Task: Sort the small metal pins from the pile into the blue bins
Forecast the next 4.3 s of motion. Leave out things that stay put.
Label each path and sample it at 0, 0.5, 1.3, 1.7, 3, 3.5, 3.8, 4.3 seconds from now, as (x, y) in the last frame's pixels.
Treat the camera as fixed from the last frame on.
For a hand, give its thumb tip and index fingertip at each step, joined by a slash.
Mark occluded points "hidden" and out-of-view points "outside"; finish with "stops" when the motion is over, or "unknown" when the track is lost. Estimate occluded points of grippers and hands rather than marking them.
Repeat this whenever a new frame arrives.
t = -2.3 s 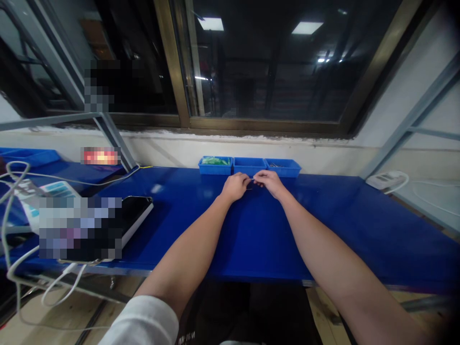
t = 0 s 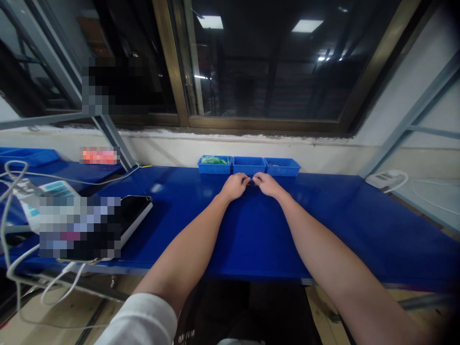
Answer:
small metal pin: hidden hidden hidden (252, 185) (258, 168) hidden hidden hidden
left hand: (249, 179)/(249, 182) (244, 179)/(246, 175) (247, 189)/(248, 184) (247, 187)/(246, 185) (236, 178)/(240, 174) (237, 181)/(241, 178) (238, 182)/(241, 180) (238, 183)/(242, 182)
right hand: (254, 179)/(253, 182) (260, 174)/(258, 173) (260, 178)/(260, 166) (255, 184)/(254, 183) (258, 172)/(258, 171) (257, 172)/(260, 166) (264, 171)/(269, 164) (259, 179)/(257, 177)

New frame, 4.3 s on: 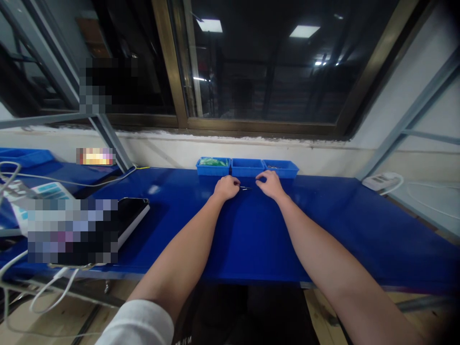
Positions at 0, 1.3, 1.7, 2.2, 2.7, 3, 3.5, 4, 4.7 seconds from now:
small metal pin: (244, 187) (266, 171) hidden hidden hidden hidden hidden hidden hidden
small metal pin: (246, 190) (246, 190) (246, 190) (246, 190) (254, 178) (270, 168) hidden hidden hidden
left hand: (236, 186)/(240, 185) (242, 182)/(243, 181) (244, 186)/(243, 184) (240, 188)/(242, 189) (243, 183)/(245, 182) (242, 184)/(243, 181) (245, 186)/(235, 178) (246, 187)/(235, 180) (241, 194)/(235, 187)
right hand: (257, 181)/(256, 179) (267, 174)/(265, 172) (269, 177)/(278, 165) (258, 182)/(255, 178) (258, 178)/(258, 183) (270, 172)/(269, 169) (263, 178)/(272, 163) (259, 183)/(274, 173) (256, 192)/(263, 185)

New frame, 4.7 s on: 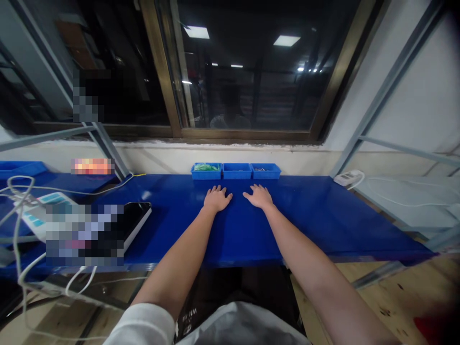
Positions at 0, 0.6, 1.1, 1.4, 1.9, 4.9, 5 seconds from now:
blue plastic bin: (206, 172) (206, 172) (206, 172) (206, 172) (206, 172) (240, 182) (240, 180)
bunch of small green bags: (206, 168) (206, 168) (206, 168) (206, 168) (206, 168) (239, 199) (238, 195)
left hand: (232, 194)/(226, 189) (231, 196)/(226, 191) (230, 197)/(226, 191) (223, 190)/(222, 188) (215, 184)/(213, 171) (219, 191)/(222, 190) (220, 189)/(222, 188)
right hand: (245, 192)/(251, 186) (248, 194)/(249, 190) (247, 192)/(248, 189) (246, 191)/(248, 187) (245, 191)/(247, 187) (257, 172)/(253, 178) unknown

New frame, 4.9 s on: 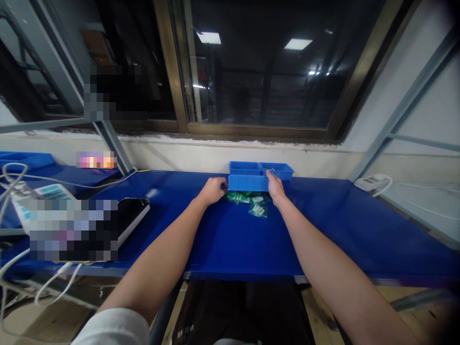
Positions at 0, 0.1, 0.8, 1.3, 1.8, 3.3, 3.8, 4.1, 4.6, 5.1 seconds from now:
blue plastic bin: (248, 181) (249, 179) (237, 165) (202, 169) (210, 172) stops
blue plastic bin: (245, 168) (245, 168) (245, 168) (245, 168) (245, 168) (247, 170) (255, 172) (261, 172) (248, 175) (241, 171)
small batch of metal pins: hidden hidden hidden hidden hidden hidden (256, 174) (264, 178) (251, 184) (247, 190)
left hand: (225, 190)/(228, 189) (226, 188)/(228, 187) (219, 170)/(218, 171) (189, 175)/(188, 178) (208, 173)/(203, 166) (239, 172)/(241, 170) (241, 173)/(245, 171) (238, 184)/(236, 175) (236, 187)/(231, 189) (243, 192)/(243, 179)

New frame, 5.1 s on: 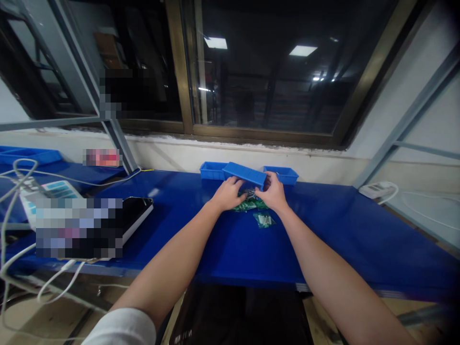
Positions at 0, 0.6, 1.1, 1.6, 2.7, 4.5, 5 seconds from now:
blue plastic bin: (245, 174) (260, 172) (252, 173) (256, 167) (248, 173) hidden hidden
blue plastic bin: (282, 175) (282, 175) (282, 175) (282, 175) (282, 175) (245, 176) (253, 181)
large batch of metal pins: hidden hidden hidden hidden hidden (241, 175) (250, 181)
left hand: (246, 195)/(247, 182) (243, 189)/(247, 183) (239, 182)/(238, 181) (227, 177)/(229, 169) (227, 183)/(222, 172) (230, 171)/(233, 175) (235, 173)/(238, 172)
right hand: (257, 189)/(263, 173) (268, 176)/(279, 170) (261, 179)/(268, 170) (262, 176)/(267, 178) (257, 176)/(257, 174) (246, 182)/(253, 169) (263, 175)/(260, 178)

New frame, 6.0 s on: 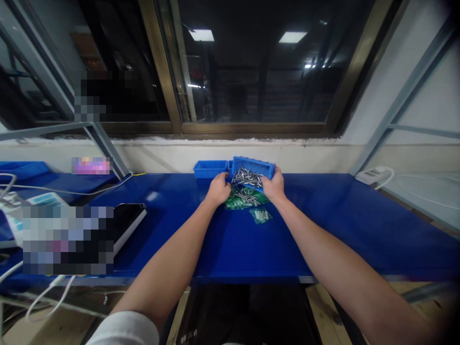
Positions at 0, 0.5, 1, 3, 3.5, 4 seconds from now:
blue plastic bin: (252, 172) (249, 175) (247, 171) (280, 177) (278, 174) (277, 172)
large batch of metal pins: (248, 178) (245, 183) (249, 188) (242, 194) stops
left hand: (227, 183)/(229, 174) (223, 178)/(228, 175) (247, 191)/(247, 178) (219, 181)/(216, 177) (221, 181)/(217, 180) (223, 182)/(217, 181)
right hand: (264, 178)/(267, 169) (261, 180)/(263, 170) (259, 181)/(262, 171) (299, 162)/(300, 168) (264, 186)/(271, 172) (272, 183)/(281, 172)

